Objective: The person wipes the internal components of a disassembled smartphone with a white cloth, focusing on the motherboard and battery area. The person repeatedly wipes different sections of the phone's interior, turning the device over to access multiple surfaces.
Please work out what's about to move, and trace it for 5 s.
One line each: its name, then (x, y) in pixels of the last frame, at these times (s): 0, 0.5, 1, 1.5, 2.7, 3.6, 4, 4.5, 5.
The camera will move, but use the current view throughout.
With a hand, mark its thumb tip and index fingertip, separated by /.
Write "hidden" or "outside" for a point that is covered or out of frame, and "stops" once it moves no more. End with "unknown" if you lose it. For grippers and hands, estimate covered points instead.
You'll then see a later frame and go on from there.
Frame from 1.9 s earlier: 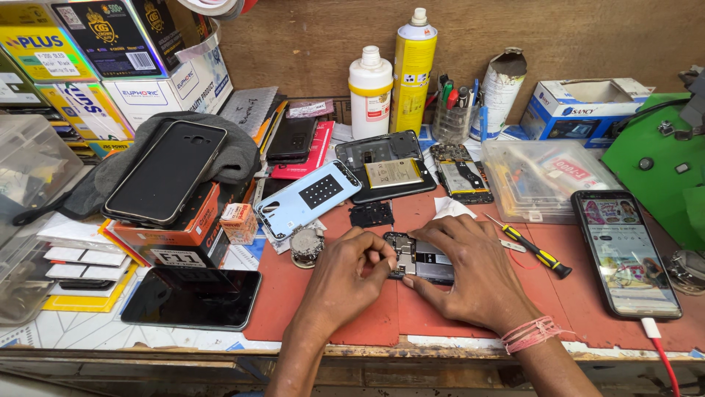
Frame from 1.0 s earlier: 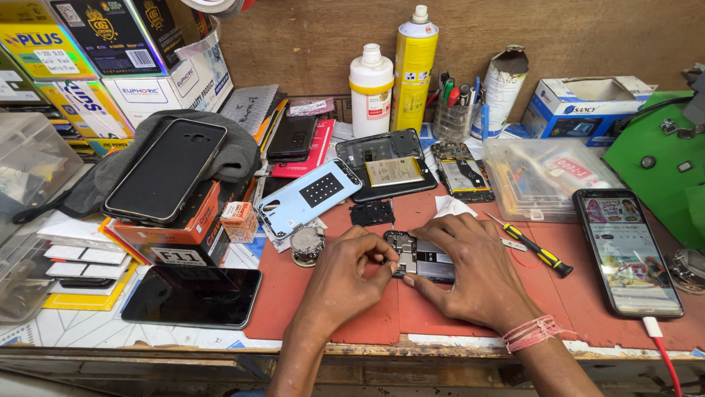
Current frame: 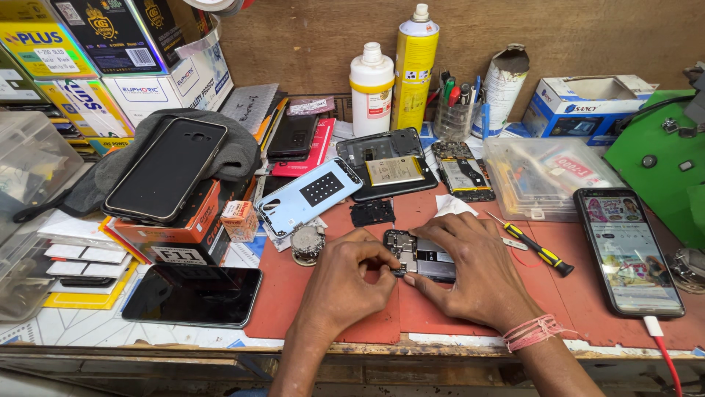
left hand: (387, 270)/(395, 263) (390, 273)/(393, 261) (389, 266)/(388, 261) (387, 266)/(391, 258) (382, 248)/(376, 219) (395, 276)/(388, 233) (392, 280)/(392, 212) (395, 283)/(394, 221) (391, 279)/(391, 216)
right hand: (411, 283)/(416, 235) (411, 282)/(416, 235) (410, 283)/(415, 234) (410, 284)/(416, 236) (409, 276)/(418, 217) (414, 272)/(423, 217) (412, 267)/(428, 223) (413, 266)/(426, 225) (464, 232)/(459, 223)

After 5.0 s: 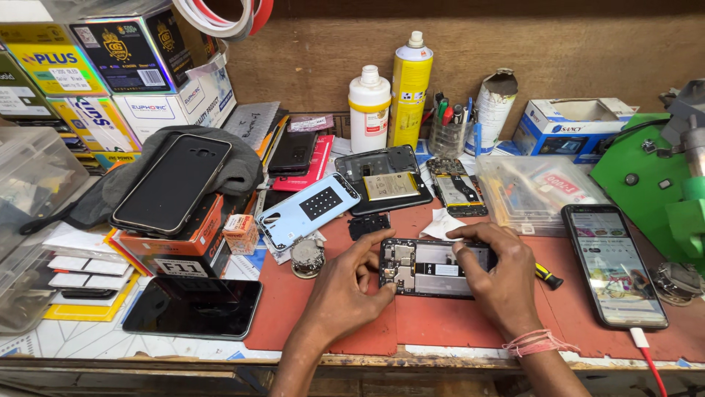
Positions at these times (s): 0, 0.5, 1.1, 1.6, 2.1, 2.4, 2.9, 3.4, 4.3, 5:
left hand: (391, 291)/(391, 230) (409, 310)/(395, 240) (410, 309)/(391, 242) (408, 306)/(388, 233) (407, 307)/(381, 225) (407, 304)/(381, 225) (405, 303)/(381, 226) (412, 301)/(387, 231) (394, 278)/(396, 251) (405, 275)/(408, 264)
right hand: (460, 245)/(455, 237) (465, 255)/(453, 245) (445, 263)/(447, 249) (457, 268)/(445, 245) (448, 267)/(453, 255) (447, 266)/(452, 251) (445, 265)/(444, 250) (458, 239)/(451, 235) (429, 267)/(424, 244) (426, 275)/(424, 251)

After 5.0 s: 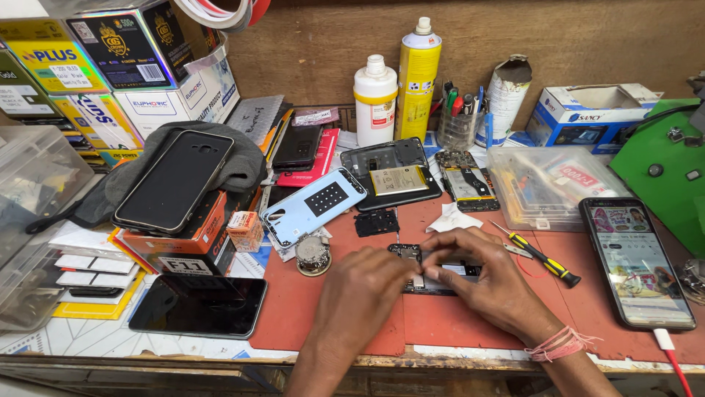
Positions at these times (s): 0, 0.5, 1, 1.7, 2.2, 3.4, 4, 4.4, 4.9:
small white cloth: (453, 219) (445, 225) (435, 227) (445, 233) (436, 239) (414, 229) (432, 232) (437, 233) (449, 234)
left hand: (408, 274)/(411, 262) (374, 263)/(369, 239) (416, 296)/(386, 239) (415, 301)/(386, 234) (426, 238)/(423, 230) (406, 226)/(403, 221) (425, 233)/(424, 225) (427, 239)/(430, 226) (440, 241)/(437, 231)
right hand: (431, 273)/(428, 248) (451, 248)/(443, 231) (455, 245)/(447, 226) (461, 232)/(460, 209) (465, 230)/(459, 218) (439, 249)/(438, 227) (446, 245)/(445, 222) (442, 248)/(443, 226) (455, 244)/(449, 230)

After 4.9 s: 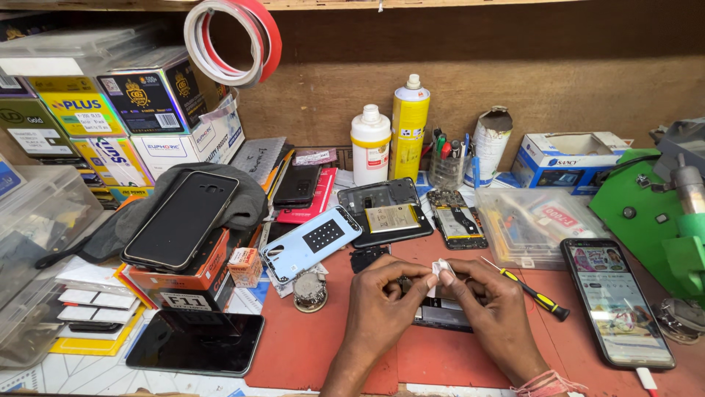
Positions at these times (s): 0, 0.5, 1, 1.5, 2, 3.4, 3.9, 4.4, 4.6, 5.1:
small white cloth: (441, 272) (451, 274) (427, 278) (426, 276) (425, 276) (436, 280) (433, 281) (436, 286) stops
metal tweezers: hidden hidden hidden (465, 264) hidden (451, 277) (453, 289) (457, 287) stops
left hand: (433, 279)/(430, 269) (414, 269)/(418, 257) (425, 276)/(420, 270) (409, 272)/(415, 258) (413, 272)/(414, 260) (429, 279)/(426, 267) (427, 280)/(425, 271) (426, 281)/(430, 272) (426, 283)/(425, 267) (432, 278)/(432, 274)
right hand: (447, 281)/(442, 267) (457, 274)/(454, 261) (447, 281)/(438, 269) (464, 273)/(456, 257) (442, 289)/(458, 227) (443, 284)/(438, 268) (434, 297)/(433, 265) (442, 290)/(437, 271) (443, 290)/(438, 271) (447, 289)/(442, 266)

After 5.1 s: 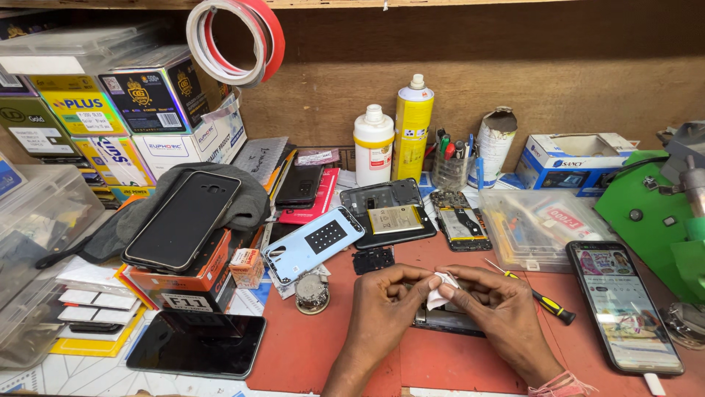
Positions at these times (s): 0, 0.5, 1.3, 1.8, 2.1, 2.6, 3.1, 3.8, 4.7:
opened smartphone chassis with exposed motherboard: (445, 318) (445, 318) (445, 318) (445, 318) (445, 318) (448, 308) (458, 288) (473, 284) (468, 281)
small white cloth: (441, 290) (441, 285) (432, 275) (435, 283) (431, 281) (438, 274) (456, 263) (442, 259) (440, 258)
left hand: (434, 281)/(434, 277) (426, 280)/(422, 270) (421, 279)/(428, 267) (427, 281)/(426, 268) (419, 281)/(415, 265) (408, 333)/(395, 274) (432, 300)/(413, 236) (435, 290)/(430, 247) (439, 296)/(430, 250)
right hand: (449, 291)/(444, 268) (447, 291)/(444, 268) (447, 284)/(437, 267) (440, 294)/(438, 266) (441, 291)/(437, 278) (451, 281)/(452, 266) (465, 273)/(469, 256) (448, 286)/(439, 262) (456, 291)/(437, 262)

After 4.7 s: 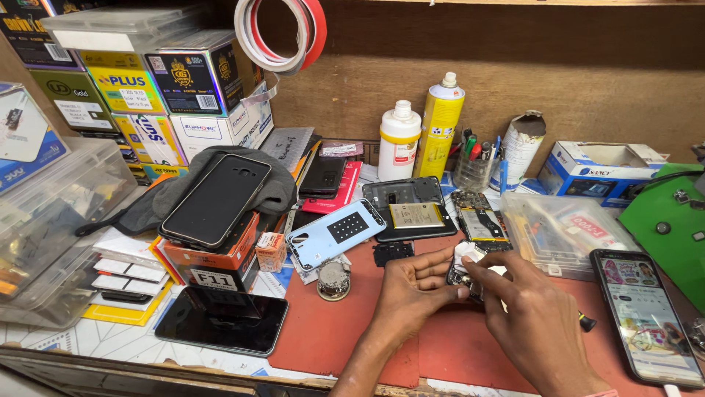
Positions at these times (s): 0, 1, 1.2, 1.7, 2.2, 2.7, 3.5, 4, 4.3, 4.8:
small white cloth: (467, 256) (468, 258) (467, 258) (468, 258) (469, 259) (469, 258) (506, 248) (465, 268) (501, 245) (467, 258)
right hand: (482, 291)/(464, 259) (476, 279)/(468, 260) (474, 280)/(468, 262) (464, 278)/(463, 262) (473, 281)/(472, 272) (468, 272)/(468, 269) (521, 272)/(526, 256) (490, 284)/(487, 271) (512, 279)/(511, 268) (476, 286)/(473, 266)

